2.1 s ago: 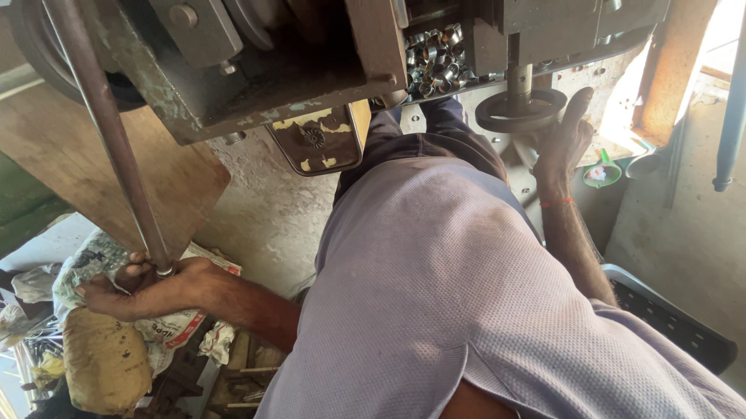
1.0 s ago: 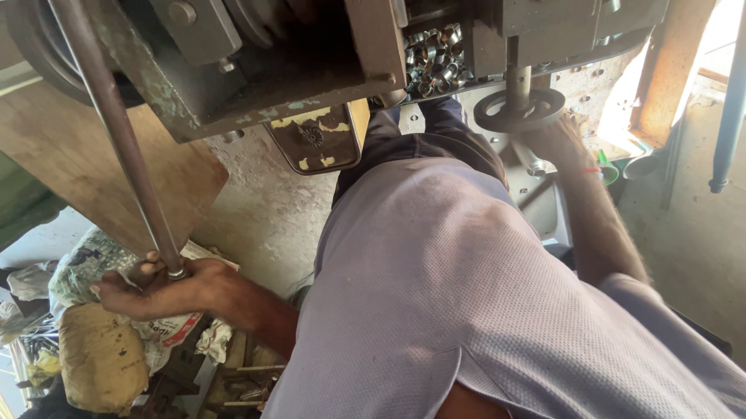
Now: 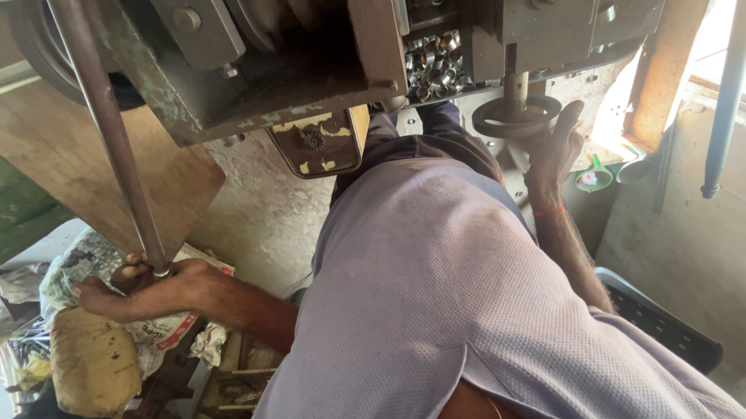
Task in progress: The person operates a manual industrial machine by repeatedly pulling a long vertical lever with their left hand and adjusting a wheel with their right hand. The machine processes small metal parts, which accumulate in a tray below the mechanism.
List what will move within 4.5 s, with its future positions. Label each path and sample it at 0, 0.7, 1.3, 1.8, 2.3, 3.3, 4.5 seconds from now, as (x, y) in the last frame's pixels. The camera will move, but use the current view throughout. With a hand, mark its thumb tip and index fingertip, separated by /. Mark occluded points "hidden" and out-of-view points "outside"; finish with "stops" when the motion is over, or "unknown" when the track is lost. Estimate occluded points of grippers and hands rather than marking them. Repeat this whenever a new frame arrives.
long steel lever: (112, 134) (113, 136) (117, 137) (105, 135) (115, 131) (112, 126) (114, 118)
right hand: (584, 105)/(536, 116) (479, 123)/(484, 123) (489, 118)/(505, 106) (487, 111)/(487, 108) (590, 98)/(544, 136) (478, 136)/(479, 126) (593, 95)/(548, 130)

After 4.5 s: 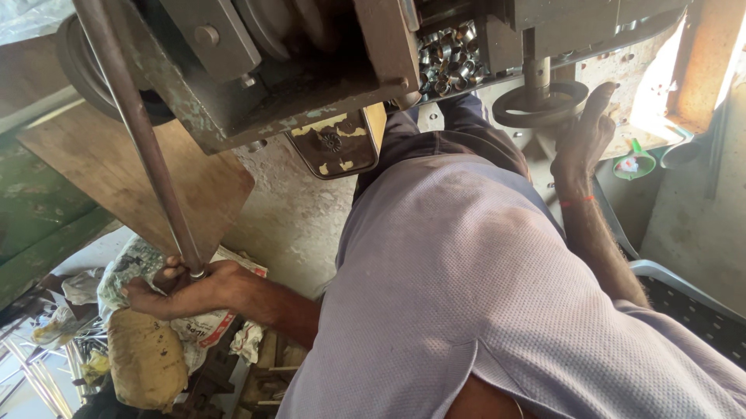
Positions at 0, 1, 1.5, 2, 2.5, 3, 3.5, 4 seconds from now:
right hand: (615, 83)/(568, 121) (556, 130)/(546, 137) (499, 118)/(499, 107) (499, 128)/(502, 136) (622, 85)/(571, 123) (514, 122)/(515, 146) (491, 137)/(495, 145) (524, 132)/(527, 111)

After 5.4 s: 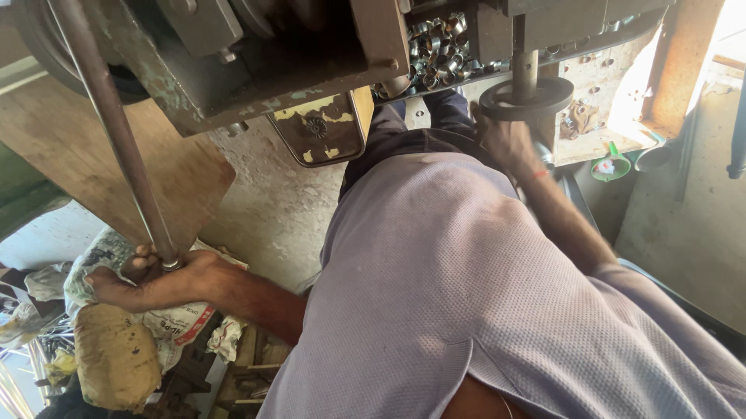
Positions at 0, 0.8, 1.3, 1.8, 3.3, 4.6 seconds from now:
right hand: (477, 113)/(488, 113) (476, 132)/(487, 122) (517, 117)/(503, 124) (603, 84)/(565, 126) (540, 109)/(534, 101) (518, 105)/(519, 111)

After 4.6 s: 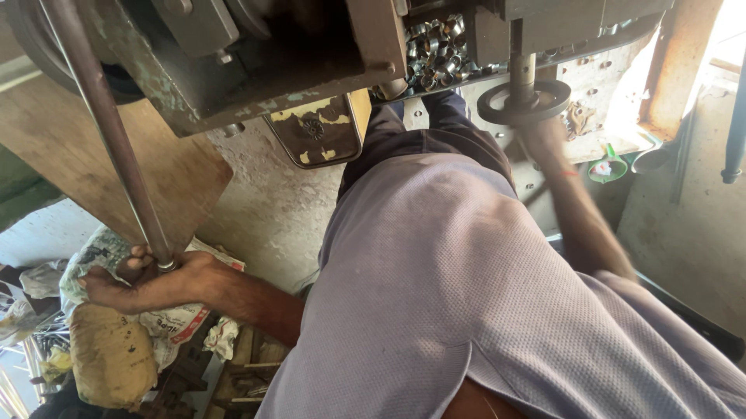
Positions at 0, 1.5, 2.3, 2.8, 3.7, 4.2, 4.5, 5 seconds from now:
left hand: (85, 288)/(90, 267) (88, 287)/(93, 270) (92, 284)/(97, 270) (95, 289)/(104, 269) (86, 288)/(95, 272) (94, 289)/(99, 271) (89, 293)/(94, 272) (103, 290)/(112, 270)
right hand: (517, 103)/(518, 110) (597, 85)/(549, 109) (535, 118)/(534, 115) (511, 101)/(507, 93) (593, 90)/(545, 106) (561, 103)/(527, 115) (508, 107)/(512, 108) (498, 110)/(513, 87)

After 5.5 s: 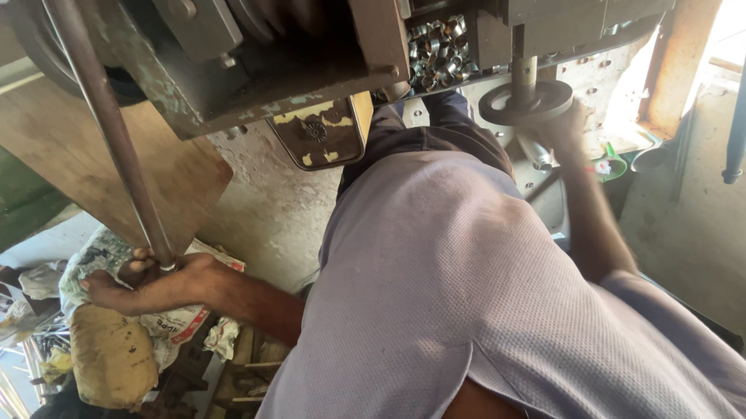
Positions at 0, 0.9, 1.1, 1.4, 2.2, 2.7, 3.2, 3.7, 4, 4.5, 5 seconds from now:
right hand: (516, 109)/(531, 86) (605, 84)/(558, 123) (500, 121)/(496, 131) (553, 120)/(543, 114) (541, 113)/(533, 110) (597, 87)/(545, 89) (532, 101)/(530, 109) (522, 141)/(511, 135) (503, 106)/(510, 95) (515, 112)/(529, 102) (596, 86)/(546, 108)

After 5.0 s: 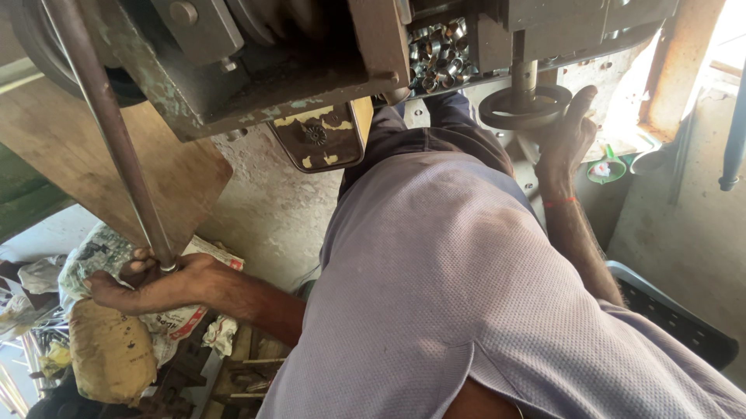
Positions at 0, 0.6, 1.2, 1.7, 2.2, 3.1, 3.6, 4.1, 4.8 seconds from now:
right hand: (594, 90)/(544, 111) (497, 123)/(494, 139) (489, 116)/(496, 98) (541, 120)/(534, 111) (590, 97)/(548, 99) (517, 110)/(512, 110) (514, 109)/(517, 86) (536, 101)/(530, 92) (608, 87)/(558, 122)

